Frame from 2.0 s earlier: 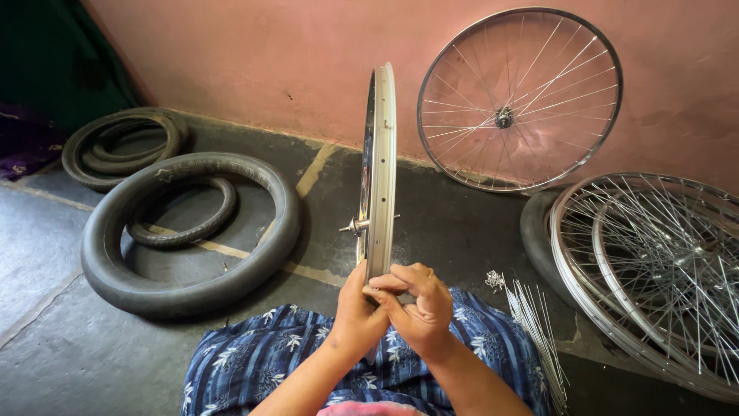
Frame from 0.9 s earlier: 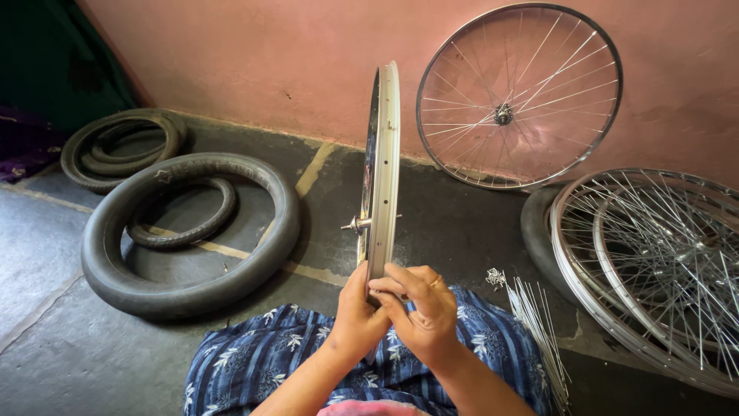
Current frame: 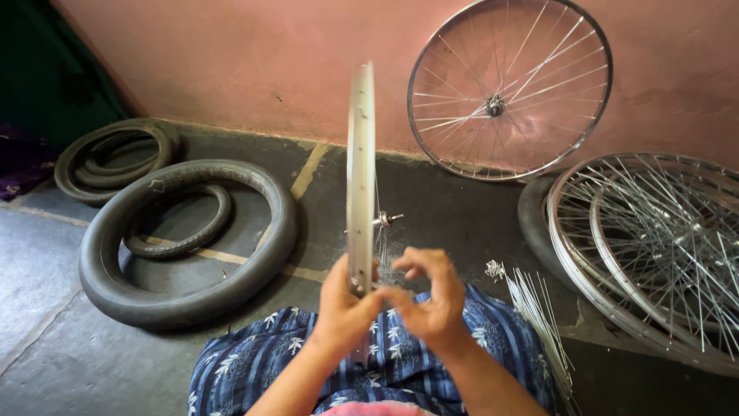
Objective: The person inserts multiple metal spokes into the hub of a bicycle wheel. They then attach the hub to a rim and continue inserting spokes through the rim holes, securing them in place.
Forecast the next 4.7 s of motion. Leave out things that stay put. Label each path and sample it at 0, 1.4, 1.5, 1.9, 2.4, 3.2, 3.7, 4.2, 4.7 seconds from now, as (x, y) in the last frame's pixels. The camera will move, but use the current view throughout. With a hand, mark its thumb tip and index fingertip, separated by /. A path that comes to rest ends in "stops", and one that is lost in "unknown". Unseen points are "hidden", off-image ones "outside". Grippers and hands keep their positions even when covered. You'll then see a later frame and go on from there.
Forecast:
partly laced bicycle rim with hub: (361, 196) (350, 181) (350, 178) (351, 178) (353, 205) (350, 209) (350, 205) (354, 175) (367, 164)
left hand: (376, 290)/(374, 262) (361, 199)/(342, 170) (362, 210)/(344, 177) (376, 265)/(372, 239) (370, 269)/(364, 244) (368, 267)/(352, 263) (365, 284)/(364, 257) (361, 263)/(361, 238) (371, 256)/(374, 234)
right hand: (385, 281)/(410, 254) (365, 253)/(374, 258) (363, 258)/(370, 263) (375, 259)/(368, 261) (382, 246)/(381, 254) (362, 236)/(359, 242) (373, 245)/(366, 252) (490, 255)/(495, 252) (488, 247)/(497, 247)

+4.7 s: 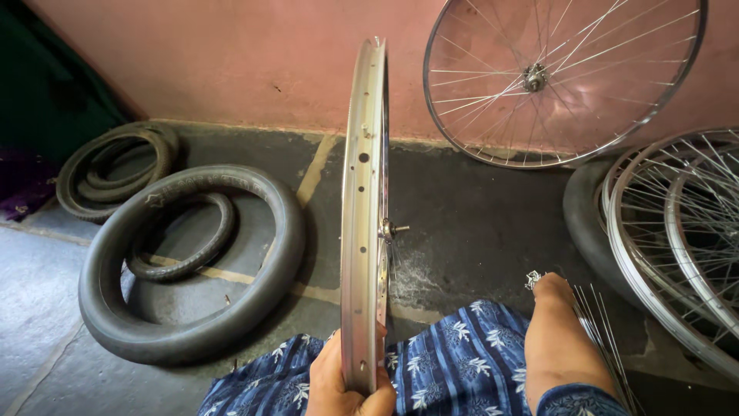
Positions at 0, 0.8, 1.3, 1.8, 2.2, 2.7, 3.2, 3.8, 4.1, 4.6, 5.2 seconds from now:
partly laced bicycle rim with hub: (365, 220) (365, 299) (341, 317) (339, 321) (338, 316) (346, 321) (347, 315) (346, 308) stops
left hand: (375, 371)/(378, 335) outside/(383, 410) outside outside outside outside outside outside outside/(376, 412) outside/(379, 412) outside
right hand: (538, 282)/(549, 280) outside outside outside outside outside outside outside outside outside outside

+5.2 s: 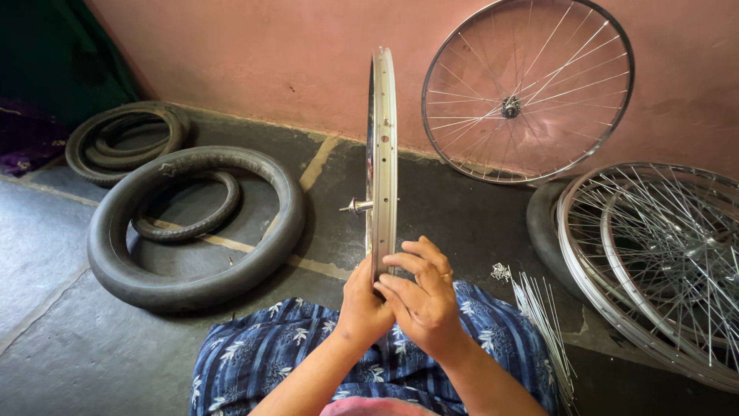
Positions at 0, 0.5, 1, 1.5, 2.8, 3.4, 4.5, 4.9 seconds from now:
partly laced bicycle rim with hub: (382, 187) (378, 186) (380, 186) (394, 188) (383, 194) (374, 167) (362, 201) (366, 204)
left hand: (396, 282)/(392, 254) (396, 279)/(393, 258) (396, 278)/(390, 259) (391, 277)/(397, 250) (385, 265)/(393, 238) (379, 221)/(366, 192) (383, 269)/(374, 252) (380, 271)/(371, 258)
right hand: (383, 289)/(382, 278) (376, 287)/(378, 281) (377, 294)/(373, 280) (414, 269)/(428, 252) (392, 218)/(399, 224) (387, 241)/(391, 244) (374, 227)/(365, 233) (372, 225)/(361, 230)

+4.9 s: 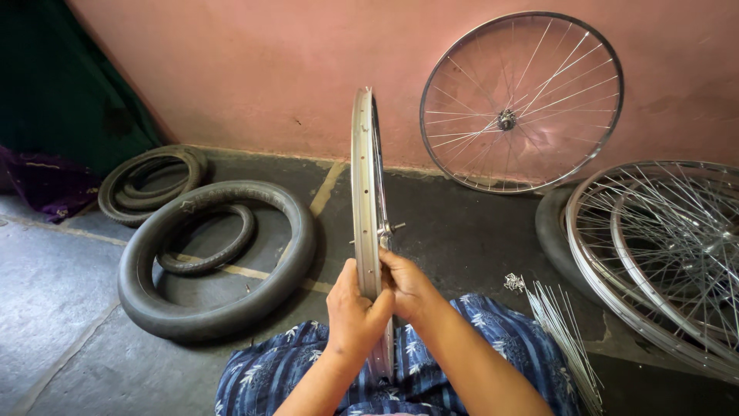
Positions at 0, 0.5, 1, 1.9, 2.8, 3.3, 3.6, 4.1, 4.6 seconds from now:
partly laced bicycle rim with hub: (367, 225) (371, 216) (369, 193) (402, 196) (398, 189) (403, 210) stops
small metal spoke nipple: hidden hidden hidden hidden (456, 226) (404, 290) (406, 294) (407, 292) (402, 296)
left hand: (383, 287)/(373, 276) (388, 288)/(386, 264) (380, 279)/(378, 251) (390, 278)/(392, 269) (406, 269)/(403, 238) (419, 293)/(413, 262) (420, 298)/(415, 274) (422, 296)/(415, 273) (417, 301)/(408, 271)
right hand: (376, 245)/(367, 250) (396, 249)/(385, 263) (491, 276)/(505, 272) (495, 260)/(506, 259) (455, 230)/(455, 226) (406, 292)/(408, 283) (409, 294)/(411, 286) (410, 295)/(412, 286) (409, 307)/(407, 281)

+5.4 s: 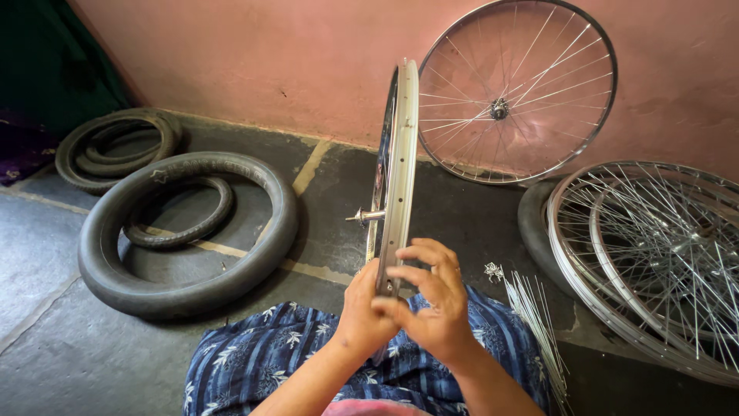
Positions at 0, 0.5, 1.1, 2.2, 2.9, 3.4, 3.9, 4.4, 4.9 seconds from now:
partly laced bicycle rim with hub: (395, 199) (392, 198) (394, 197) (379, 201) (362, 199) (375, 162) (404, 160) (416, 173) (427, 175)
left hand: (397, 293)/(397, 259) (399, 292)/(395, 267) (395, 292)/(394, 268) (377, 302)/(378, 274) (355, 296)/(361, 266) (387, 224)/(377, 196) (413, 224)/(407, 204) (431, 260)/(427, 240) (428, 260)/(420, 257)
right hand: (383, 298)/(394, 281) (386, 296)/(384, 284) (380, 296)/(389, 281) (425, 257)/(429, 257) (373, 222)/(381, 230) (390, 236)/(384, 244) (418, 211)/(415, 223) (424, 219)/(418, 227) (425, 216)/(419, 223)

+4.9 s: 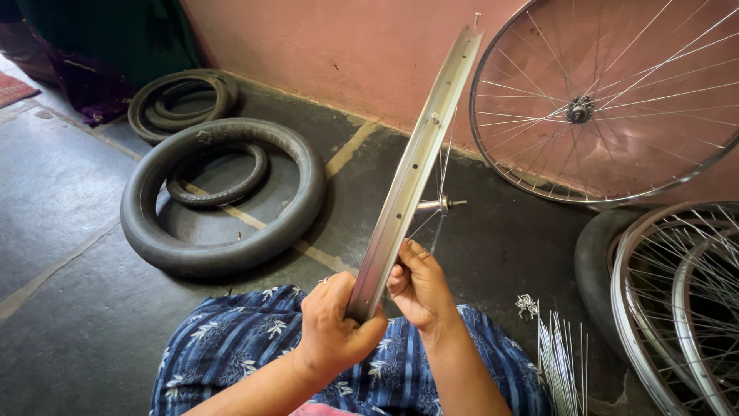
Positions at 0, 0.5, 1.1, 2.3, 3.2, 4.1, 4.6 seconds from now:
partly laced bicycle rim with hub: (408, 191) (403, 184) (411, 186) (327, 172) (326, 183) (315, 222) (316, 225)
small metal spoke nipple: hidden hidden hidden hidden hidden (288, 351) (276, 363)
left hand: (373, 307)/(359, 303) (374, 299)/(364, 287) (378, 297)/(366, 282) (328, 272)/(327, 261) (326, 278)/(325, 266) (335, 340)/(322, 328) (332, 346)/(320, 332)
right hand: (405, 241)/(395, 247) (405, 242)/(395, 249) (402, 247)/(392, 249) (513, 297)/(523, 299) (514, 261)/(520, 262) (306, 363)/(295, 347) (290, 383)/(279, 371)

